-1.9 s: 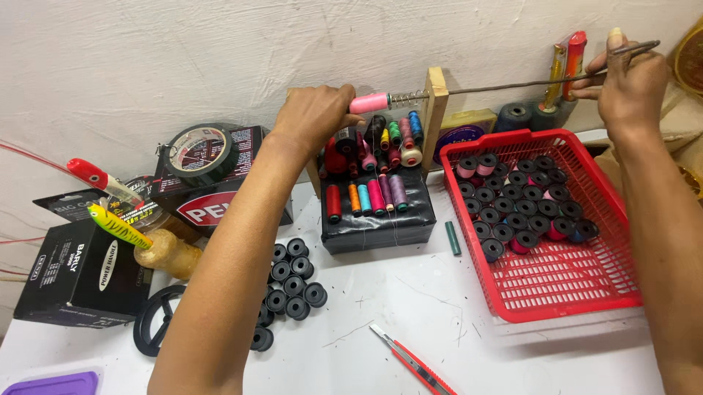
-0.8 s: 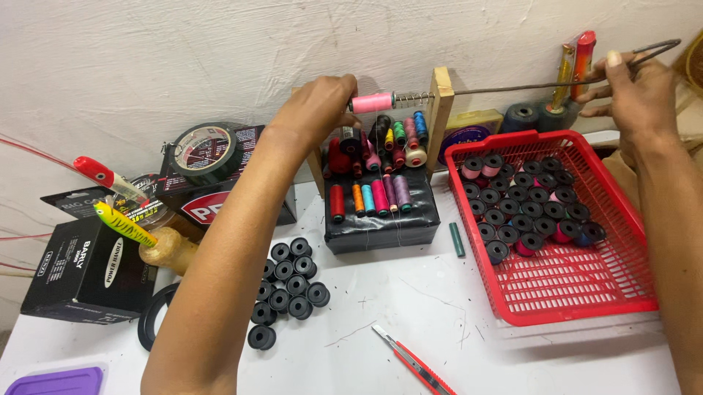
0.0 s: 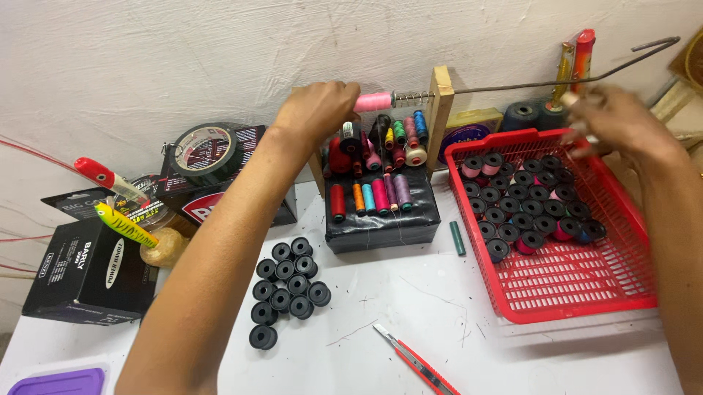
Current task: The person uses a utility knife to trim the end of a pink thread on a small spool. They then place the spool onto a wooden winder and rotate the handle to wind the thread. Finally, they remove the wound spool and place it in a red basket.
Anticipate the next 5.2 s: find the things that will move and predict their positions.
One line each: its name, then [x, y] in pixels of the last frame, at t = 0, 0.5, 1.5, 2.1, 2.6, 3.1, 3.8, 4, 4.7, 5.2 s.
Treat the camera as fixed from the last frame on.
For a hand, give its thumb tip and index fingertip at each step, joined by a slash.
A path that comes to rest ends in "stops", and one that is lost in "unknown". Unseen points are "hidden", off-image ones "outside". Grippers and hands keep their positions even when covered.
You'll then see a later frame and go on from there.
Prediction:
pink thread spool: [371, 102] [339, 97] [441, 259] [470, 255] [426, 253] [465, 322] [452, 277] [443, 302] [442, 269] [442, 322]
metal crank rod: [522, 86] [523, 85] [503, 81] stops
metal coil spring: hidden hidden hidden hidden hidden hidden [393, 298] [388, 292] [377, 278] [390, 297]
left hand: [357, 117]/[343, 101] [307, 89]/[307, 94] [442, 287]/[399, 286] [386, 245]/[418, 228] [421, 274]/[407, 237] [446, 332]/[436, 310] [435, 284]/[425, 292] [443, 300]/[410, 314] [417, 255]/[418, 282] [442, 309]/[416, 322]
right hand: [566, 101]/[574, 99] [476, 109]/[481, 80] [436, 276]/[431, 249] [491, 264]/[462, 246] [458, 289]/[427, 273] [471, 254]/[470, 285] [452, 354]/[448, 355] [473, 312]/[470, 326] [435, 321]/[430, 321] [519, 253]/[499, 257]

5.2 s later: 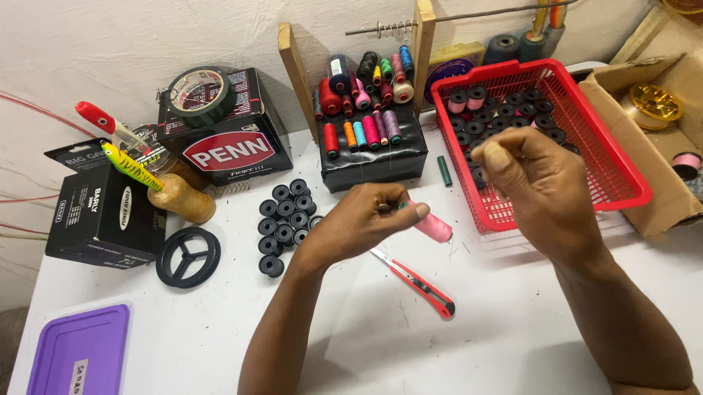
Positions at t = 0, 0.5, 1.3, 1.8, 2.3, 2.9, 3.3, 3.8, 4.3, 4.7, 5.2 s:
pink thread spool: [428, 224] [440, 149] [406, 115] [412, 115] stops
metal coil spring: [382, 205] [343, 175] [319, 166] [304, 160] [301, 159] [297, 157] [296, 157] [303, 160] stops
left hand: [428, 208]/[406, 226] [381, 160]/[377, 172] [295, 126]/[330, 146] [323, 130]/[335, 147] [322, 132]/[329, 149] [325, 137]/[324, 152] [323, 137]/[322, 148] [332, 140]/[328, 153] [336, 143]/[331, 153] [334, 143]/[326, 156] [337, 146]/[330, 159]
right hand: [492, 151]/[476, 160] [447, 165]/[447, 145] [405, 110]/[414, 105] [412, 106]/[420, 104] [414, 106]/[421, 101] [393, 104]/[407, 89] [374, 149]/[364, 108] [371, 157]/[355, 112] [368, 155]/[357, 115] [403, 147]/[374, 96] [402, 147]/[375, 106]

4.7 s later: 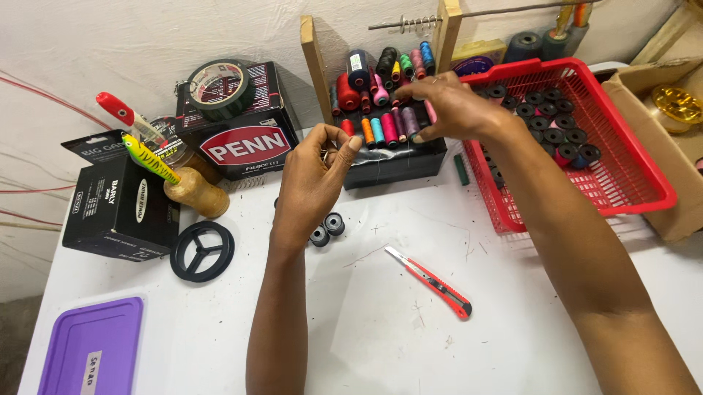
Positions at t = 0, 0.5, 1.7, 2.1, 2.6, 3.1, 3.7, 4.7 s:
lavender thread spool: [411, 122] [410, 123] [419, 176] [405, 135] [356, 39] [361, 36] [383, 30] [375, 30]
metal crank rod: [506, 9] [506, 9] [506, 9] [506, 9] [515, 8] [517, 11] [502, 9] [491, 14]
left hand: [358, 139]/[349, 152] [362, 142]/[353, 155] [400, 154]/[405, 164] [381, 122]/[392, 140] [335, 41]/[354, 56] [339, 35]/[359, 55] [366, 26]/[375, 39] [348, 63]/[345, 52]
right hand: [423, 144]/[394, 93] [421, 144]/[394, 103] [447, 195]/[400, 130] [441, 168]/[404, 101] [529, 17]/[523, 33] outside/[533, 8] outside/[530, 1] outside/[519, 10]

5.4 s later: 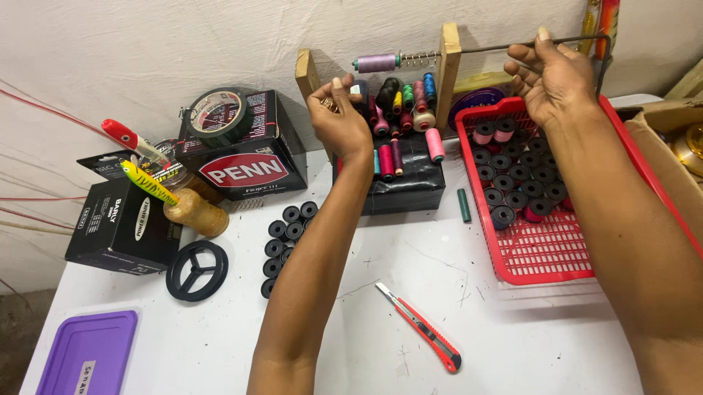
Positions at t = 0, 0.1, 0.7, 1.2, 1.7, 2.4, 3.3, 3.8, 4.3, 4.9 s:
metal coil spring: [328, 104] [328, 101] [339, 78] [336, 89] [353, 92] [342, 84] [333, 69] [335, 64] [341, 71] [342, 73]
small metal washer: hidden hidden hidden hidden hidden hidden hidden hidden [353, 65] [393, 140]
left hand: [333, 80]/[337, 87] [333, 77]/[334, 85] [344, 54]/[344, 60] [354, 68]/[346, 57] [356, 80]/[356, 50] [345, 89]/[358, 46] [340, 68]/[334, 19] [345, 81]/[349, 39] [347, 79]/[349, 57] [351, 81]/[354, 63]

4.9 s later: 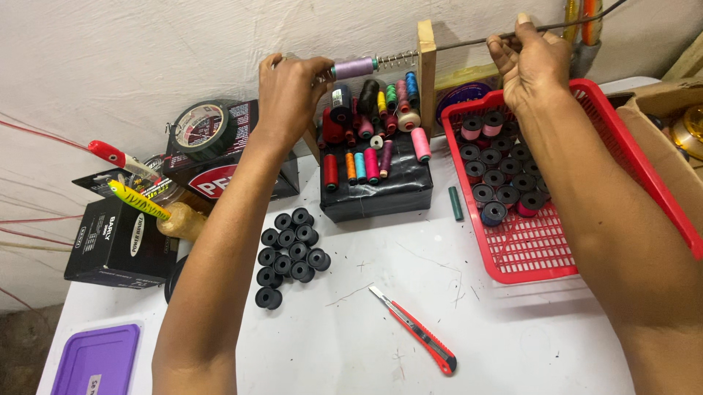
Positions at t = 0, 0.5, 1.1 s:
metal coil spring: [322, 79] [350, 142] hidden
left hand: [332, 86]/[333, 68] [359, 139]/[343, 146] [380, 144]/[381, 145]

